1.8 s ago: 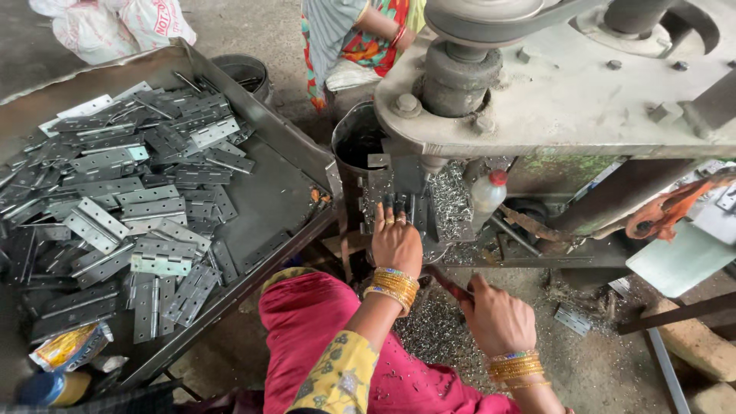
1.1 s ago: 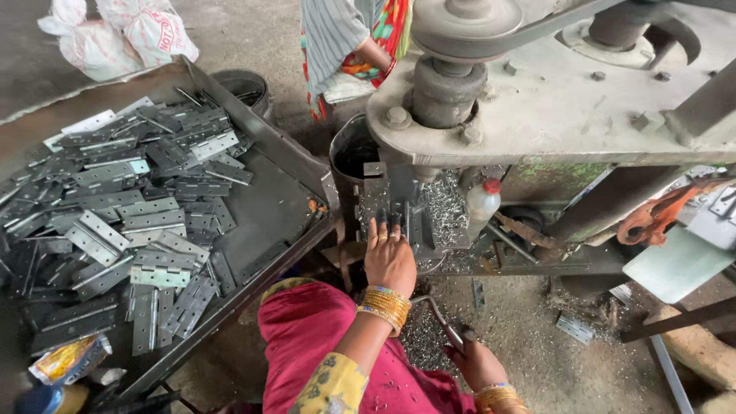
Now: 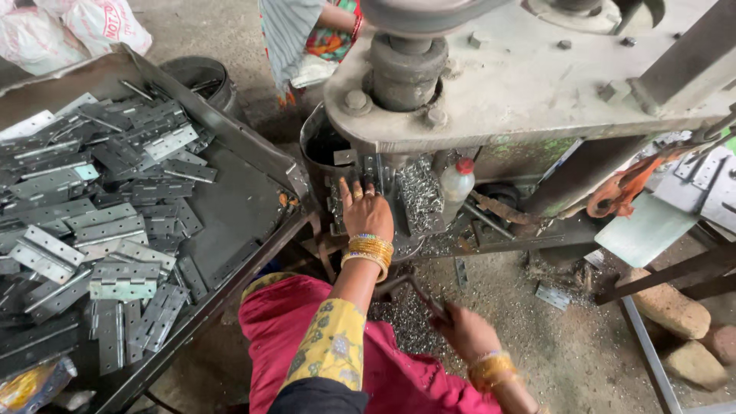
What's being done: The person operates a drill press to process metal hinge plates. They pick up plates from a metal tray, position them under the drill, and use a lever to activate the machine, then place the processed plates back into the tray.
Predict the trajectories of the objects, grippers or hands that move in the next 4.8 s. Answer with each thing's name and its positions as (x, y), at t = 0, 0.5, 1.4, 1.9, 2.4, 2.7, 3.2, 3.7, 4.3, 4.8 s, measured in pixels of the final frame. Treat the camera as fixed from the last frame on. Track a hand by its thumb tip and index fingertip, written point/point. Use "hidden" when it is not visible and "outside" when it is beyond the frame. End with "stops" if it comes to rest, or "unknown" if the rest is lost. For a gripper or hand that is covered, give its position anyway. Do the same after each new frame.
drill press lever handle: (428, 301) (429, 293) (431, 296) (440, 273) (433, 277) (434, 273) (437, 280) (431, 277) (432, 293) (430, 287)
steel hinge plate: (377, 179) (375, 177) (366, 170) (383, 175) (383, 175) (383, 175) (383, 175) (383, 175) (379, 168) (376, 143)
steel hinge plate: (159, 317) (159, 317) (159, 317) (157, 310) (214, 248) (208, 248) (227, 242) (390, 219) (380, 210) (378, 186)
left hand: (379, 207)/(375, 204) (379, 203)/(375, 196) (373, 216)/(367, 195) (166, 317)/(142, 315) (218, 261)/(197, 247) (205, 266)/(196, 260) (223, 255)/(220, 235) (386, 243)/(385, 233) (383, 229)/(379, 222) (381, 217)/(377, 210)
right hand: (433, 321)/(446, 318) (433, 313)/(448, 317) (437, 317)/(449, 306) (471, 267)/(472, 266) (459, 270)/(467, 275) (460, 270)/(467, 274) (456, 270)/(465, 277) (449, 297)/(459, 286) (443, 314)/(453, 311) (437, 317)/(444, 312)

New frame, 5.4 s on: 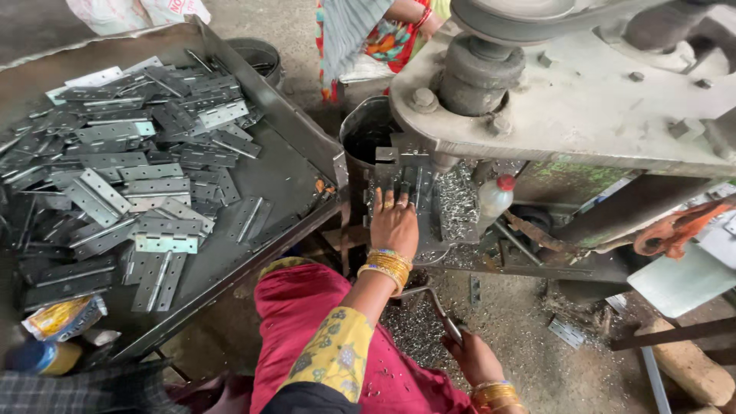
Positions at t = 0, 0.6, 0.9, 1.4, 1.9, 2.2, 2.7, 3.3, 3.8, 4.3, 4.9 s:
drill press lever handle: (449, 325) (450, 305) (447, 282) (448, 282) (447, 312) (447, 313) (450, 315) (448, 314) (470, 290) stops
steel hinge plate: (412, 187) (410, 188) (432, 248) (419, 223) (414, 210) (414, 204) (411, 196) (411, 178) (418, 184) stops
steel hinge plate: (273, 230) (273, 230) (273, 230) (273, 230) (273, 230) (273, 230) (273, 230) (273, 230) (268, 205) (274, 212) (267, 207)
left hand: (406, 211)/(406, 208) (418, 219)/(406, 204) (420, 256)/(422, 237) (408, 248)/(407, 239) (409, 233)/(407, 225) (411, 228)/(409, 218) (408, 225)/(408, 216) (412, 211)/(406, 204) (289, 218)/(279, 208) (273, 226)/(261, 208) (263, 227)/(253, 218)
right hand: (444, 340)/(449, 335) (461, 320)/(468, 305) (468, 280)/(479, 269) (463, 290)/(474, 280) (450, 324)/(462, 326) (446, 327)/(456, 326) (451, 333)/(458, 332) (451, 334)/(458, 332) (497, 298)/(498, 290) (500, 276)/(505, 280) (495, 281)/(502, 284)

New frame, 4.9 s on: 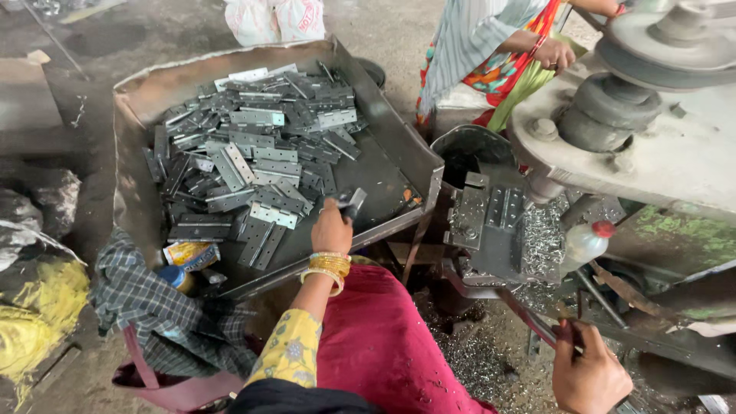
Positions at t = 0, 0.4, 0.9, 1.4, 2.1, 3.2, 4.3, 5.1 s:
drill press lever handle: (535, 323) (534, 323) (548, 329) (513, 313) (500, 354) (496, 348) (526, 329) (510, 323)
steel hinge plate: (505, 208) (505, 208) (505, 208) (505, 208) (503, 189) hidden hidden hidden
steel hinge plate: (351, 205) (385, 220) (551, 308) (492, 254) (489, 227) (493, 211) (508, 245) (493, 236)
left hand: (346, 220)/(339, 210) (382, 228)/(383, 209) (548, 318)/(539, 294) (478, 254)/(478, 235) (481, 253)/(479, 247) (476, 237)/(476, 232) (489, 259)/(486, 245) (481, 251)/(476, 240)
right hand: (564, 319)/(571, 325) (556, 331)/(564, 316) (558, 343)/(572, 306) (531, 335)/(536, 311) (498, 370)/(509, 373) (495, 372)/(506, 382) (528, 333)/(546, 329) (522, 334)/(535, 332)

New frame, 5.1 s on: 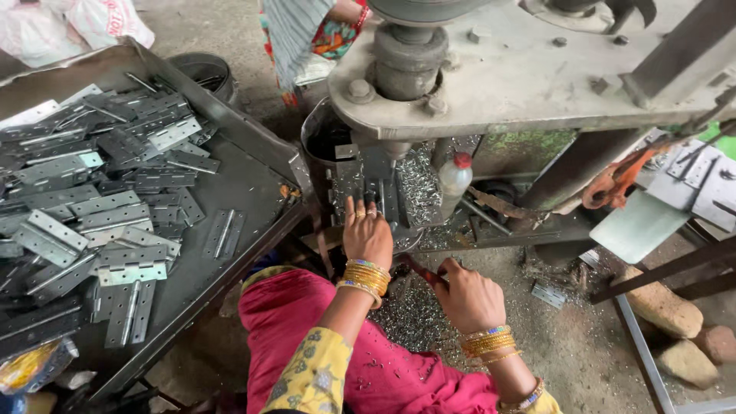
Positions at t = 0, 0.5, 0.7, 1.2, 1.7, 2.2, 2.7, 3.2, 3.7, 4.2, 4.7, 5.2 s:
drill press lever handle: (425, 274) (435, 294) (434, 288) (438, 306) (435, 301) (442, 301) (426, 260) (440, 263) (426, 265) (427, 262) (434, 283) (434, 281)
steel hinge plate: (381, 201) (385, 196) (385, 191) (387, 185) (384, 175) (381, 167) (385, 165) (385, 165) (385, 165) (385, 165) (384, 151) hidden
steel hinge plate: (224, 233) (224, 233) (224, 233) (224, 233) (224, 233) (224, 233) (218, 222) (230, 223) (331, 219) (389, 199) (383, 190) (381, 165)
left hand: (380, 217)/(374, 207) (387, 217)/(380, 205) (387, 219)/(380, 208) (389, 213)/(383, 199) (382, 200)/(378, 195) (376, 198)/(373, 188) (234, 228)/(213, 221) (223, 229)/(205, 217) (307, 223)/(300, 202) (394, 222)/(383, 215) (383, 211)/(382, 206) (382, 210)/(380, 202)
right hand: (438, 280)/(448, 273) (437, 306)/(449, 306) (437, 307)/(448, 309) (435, 311)/(446, 310) (430, 314)/(442, 310) (448, 321)/(454, 303) (439, 259)/(453, 254) (444, 272)/(457, 262) (428, 271)/(445, 260) (438, 275)/(452, 269) (440, 300)/(454, 300) (442, 304)/(452, 301)

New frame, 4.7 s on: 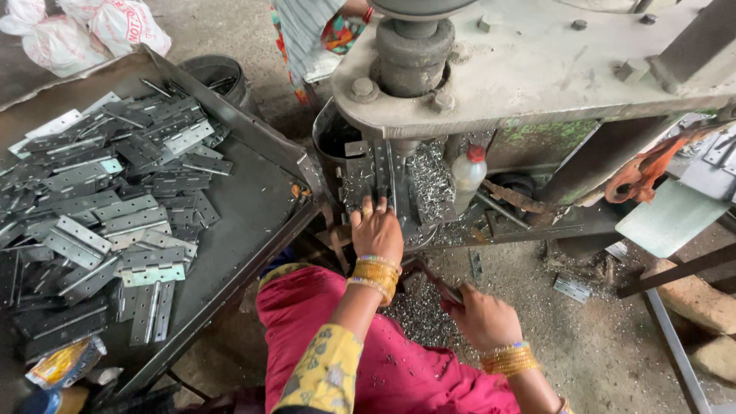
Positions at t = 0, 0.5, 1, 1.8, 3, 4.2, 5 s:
drill press lever handle: (443, 287) (442, 286) (445, 319) (436, 260) (446, 286) (442, 306) (454, 258)
steel hinge plate: (389, 195) (387, 170) (383, 180) (385, 200) (394, 190) (386, 179) (393, 157)
left hand: (389, 216)/(388, 210) (388, 215)/(386, 206) (387, 213)/(383, 196) (403, 211)/(399, 204) (395, 222)/(392, 215) (387, 205)/(385, 198) (288, 240)/(280, 225)
right hand: (449, 305)/(463, 305) (450, 309)/(461, 306) (444, 321)/(455, 320) (443, 268)/(450, 247) (446, 304)/(461, 303) (439, 313)/(452, 314) (478, 271)/(477, 259)

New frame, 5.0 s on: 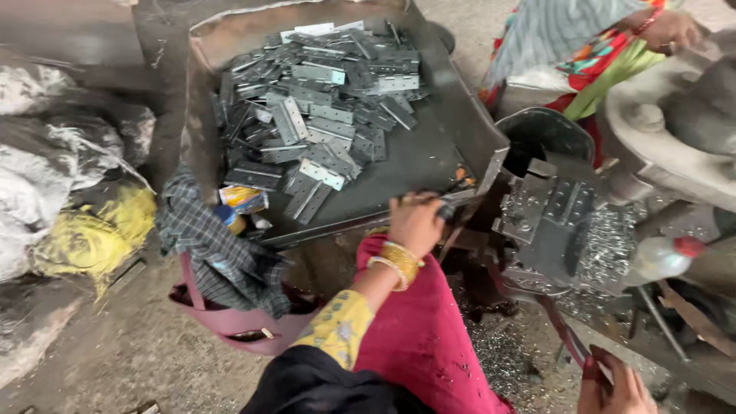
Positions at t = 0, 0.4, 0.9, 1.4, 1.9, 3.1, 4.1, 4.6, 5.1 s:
drill press lever handle: (569, 339) (567, 339) (579, 349) (580, 340) (574, 340) (576, 350) (565, 352) (537, 368) (541, 368)
steel hinge plate: (568, 202) (568, 202) (568, 202) (568, 202) (568, 202) (568, 202) (568, 202) (581, 203) (588, 193)
shiny steel hinge plate: (322, 175) (324, 168) (355, 183) hidden hidden hidden hidden hidden hidden
steel hinge plate: (307, 201) (300, 184) hidden hidden hidden hidden hidden hidden hidden
steel hinge plate: hidden hidden hidden hidden hidden (347, 211) (557, 269) (559, 243) (567, 227)
left hand: (435, 217)/(437, 200) (329, 200)/(324, 190) (356, 181)/(328, 164) (345, 191)/(320, 175) (319, 189)/(308, 183) (339, 224)/(350, 209) (556, 292)/(548, 271) (547, 264)/(541, 252) (554, 244)/(548, 242)
right hand: (589, 369)/(596, 358) (610, 363)/(608, 357) (611, 360)/(613, 357) (613, 359)/(617, 359) (607, 364)/(612, 361) (592, 375)/(604, 369) (569, 375)/(585, 373) (531, 385)/(542, 390) (538, 382)/(546, 386)

